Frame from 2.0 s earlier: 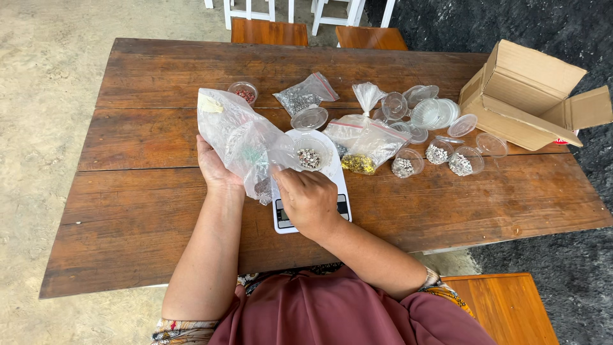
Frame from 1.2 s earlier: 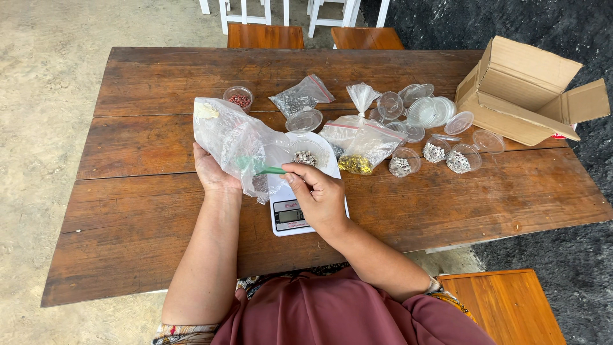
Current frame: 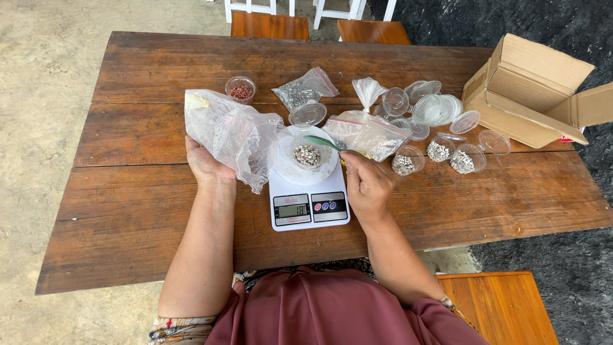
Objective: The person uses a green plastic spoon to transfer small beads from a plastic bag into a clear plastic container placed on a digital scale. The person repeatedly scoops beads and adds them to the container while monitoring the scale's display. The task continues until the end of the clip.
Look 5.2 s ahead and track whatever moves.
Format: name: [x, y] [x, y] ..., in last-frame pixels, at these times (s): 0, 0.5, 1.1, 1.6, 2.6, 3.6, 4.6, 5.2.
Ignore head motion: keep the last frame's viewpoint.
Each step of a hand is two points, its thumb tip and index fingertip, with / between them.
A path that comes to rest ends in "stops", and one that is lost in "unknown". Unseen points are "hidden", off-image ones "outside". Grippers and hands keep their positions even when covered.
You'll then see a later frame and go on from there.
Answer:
large translucent plastic bag: [233, 134] [234, 134] [240, 138] [247, 136] [234, 133] [242, 135] [231, 132] [231, 133]
green plastic spoon: [323, 143] [322, 152] [257, 156] [259, 158] [268, 150] [261, 161] [311, 143] [321, 143]
right hand: [349, 158]/[341, 155] [357, 172]/[350, 166] [280, 174]/[278, 183] [287, 170]/[289, 185] [294, 155]/[285, 151] [281, 166]/[281, 169] [342, 154]/[339, 144] [347, 158]/[338, 157]

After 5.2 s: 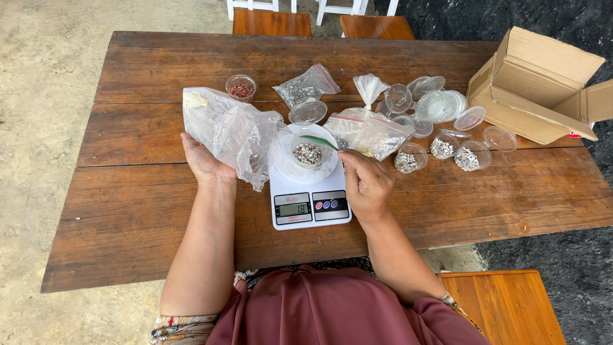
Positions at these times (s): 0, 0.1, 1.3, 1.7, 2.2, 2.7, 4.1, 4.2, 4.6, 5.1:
large translucent plastic bag: [232, 132] [232, 132] [239, 135] [244, 134] [242, 132] [240, 132] [232, 133] [233, 134] [241, 134] [248, 133]
green plastic spoon: [321, 142] [321, 141] [261, 155] [257, 158] [258, 155] [269, 151] [319, 159] [301, 174] [262, 162] [249, 146]
left hand: [189, 124]/[209, 109] [193, 123]/[210, 108] [199, 124]/[219, 108] [198, 123]/[219, 107] [195, 121]/[216, 104] [192, 125]/[212, 108] [197, 119]/[216, 105] [197, 119]/[218, 105] [197, 120]/[222, 105] [198, 121]/[230, 104]
right hand: [347, 156]/[338, 156] [351, 154]/[343, 153] [280, 172]/[281, 176] [282, 170]/[289, 186] [285, 168]/[281, 165] [301, 157]/[297, 147] [355, 176]/[347, 173] [342, 190]/[331, 190] [285, 177]/[267, 169] [275, 170]/[280, 181]

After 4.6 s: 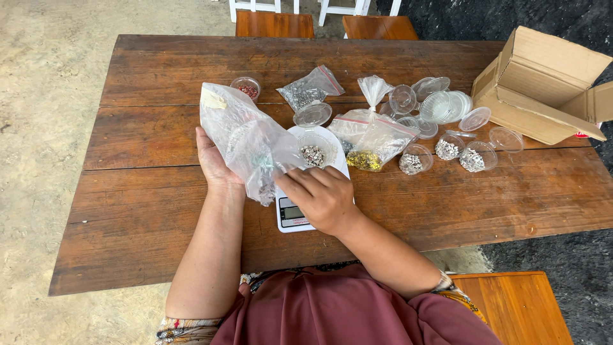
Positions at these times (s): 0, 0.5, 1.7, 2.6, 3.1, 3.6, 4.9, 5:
green plastic spoon: [267, 165] [253, 149] [269, 149] [332, 137] [327, 140] [328, 142] [252, 132] [246, 131]
right hand: [290, 180]/[272, 172] [279, 173]/[285, 183] [298, 158]/[294, 151] [361, 149]/[359, 141] [354, 151]/[348, 144] [359, 159]/[353, 157] [279, 158]/[280, 172] [273, 150]/[280, 168]

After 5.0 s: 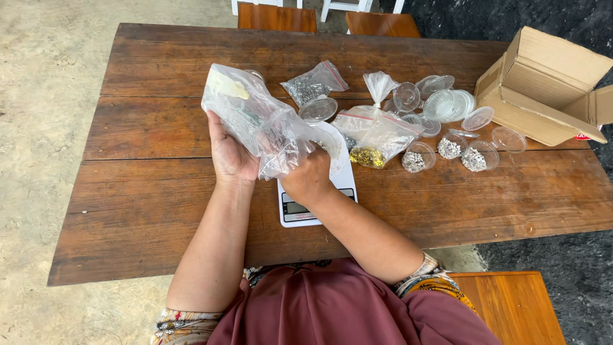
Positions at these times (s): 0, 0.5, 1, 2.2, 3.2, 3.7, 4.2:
large translucent plastic bag: [256, 117] [256, 124] [253, 124] [243, 123] [244, 126] [246, 126] [251, 128]
green plastic spoon: [255, 122] [259, 132] [270, 149] [287, 140] [331, 137] [331, 151] [274, 160]
left hand: [212, 108]/[240, 92] [207, 112]/[234, 98] [207, 111]/[230, 97] [199, 114]/[220, 99] [202, 116]/[224, 101] [207, 115]/[228, 102] [211, 118]/[235, 104]
right hand: [281, 142]/[288, 161] [297, 156]/[288, 161] [304, 168]/[309, 184] [317, 151]/[312, 140] [356, 154]/[348, 152] [366, 171]/[362, 168] [297, 178]/[284, 170]

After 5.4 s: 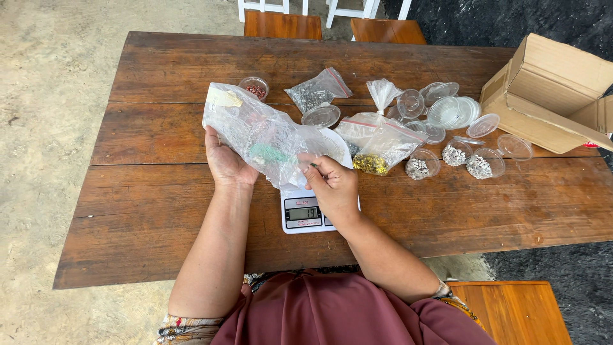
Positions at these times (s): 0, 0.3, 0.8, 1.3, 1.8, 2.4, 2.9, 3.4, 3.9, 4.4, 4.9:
green plastic spoon: [278, 155] [281, 151] [285, 164] [305, 160] [341, 145] [337, 143] [341, 145] [301, 162] [270, 153] [271, 160] [278, 158]
right hand: [299, 164]/[296, 168] [308, 161]/[306, 152] [308, 169]/[303, 163] [332, 167]/[327, 158] [365, 155]/[364, 146] [362, 154]/[358, 148] [371, 156]/[368, 150] [330, 178]/[317, 171] [293, 168]/[293, 176] [296, 172]/[312, 186] [304, 162]/[298, 163]

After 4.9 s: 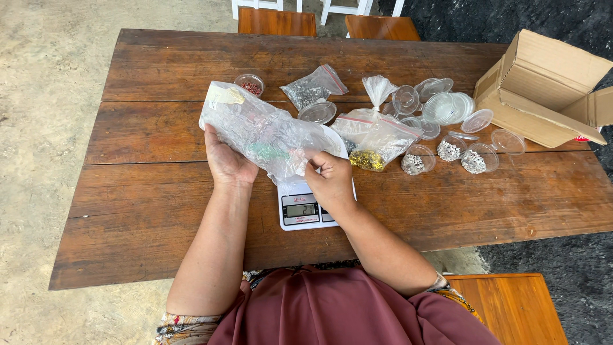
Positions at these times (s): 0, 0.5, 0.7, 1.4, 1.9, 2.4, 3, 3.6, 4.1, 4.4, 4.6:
large translucent plastic bag: [259, 133] [257, 132] [256, 132] [255, 132] [257, 132] [247, 131] stops
green plastic spoon: [276, 153] [286, 148] [290, 145] [288, 156] [287, 156] [312, 146] [335, 136] [325, 154] [279, 142] [271, 154] [277, 150]
right hand: [302, 158]/[296, 158] [311, 158]/[306, 148] [318, 157]/[314, 146] [310, 163]/[303, 157] [312, 162]/[305, 153] [341, 154]/[339, 143] [359, 152]/[353, 146] [357, 170]/[351, 166] [305, 157]/[295, 150] [293, 167]/[285, 167] [296, 165]/[302, 182]

